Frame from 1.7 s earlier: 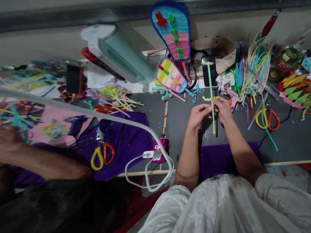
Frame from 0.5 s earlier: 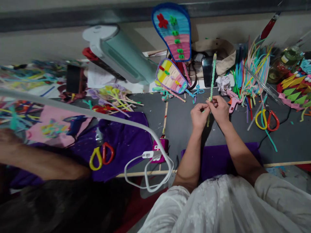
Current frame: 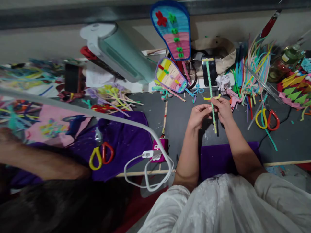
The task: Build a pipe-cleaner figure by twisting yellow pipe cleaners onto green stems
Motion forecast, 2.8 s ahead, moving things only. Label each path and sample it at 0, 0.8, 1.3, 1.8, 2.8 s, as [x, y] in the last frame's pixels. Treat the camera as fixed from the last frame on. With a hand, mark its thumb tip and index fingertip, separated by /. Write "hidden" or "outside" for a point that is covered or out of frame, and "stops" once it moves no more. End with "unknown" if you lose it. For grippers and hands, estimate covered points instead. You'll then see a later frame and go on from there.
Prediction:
green pipe-cleaner stem with yellow crosspieces: [211, 96] [205, 94] [211, 93] [212, 95] [211, 93]
right hand: [210, 98]/[211, 101] [209, 99]/[213, 97] [211, 100]/[211, 103] [212, 98]/[211, 102] [209, 102]/[215, 92]

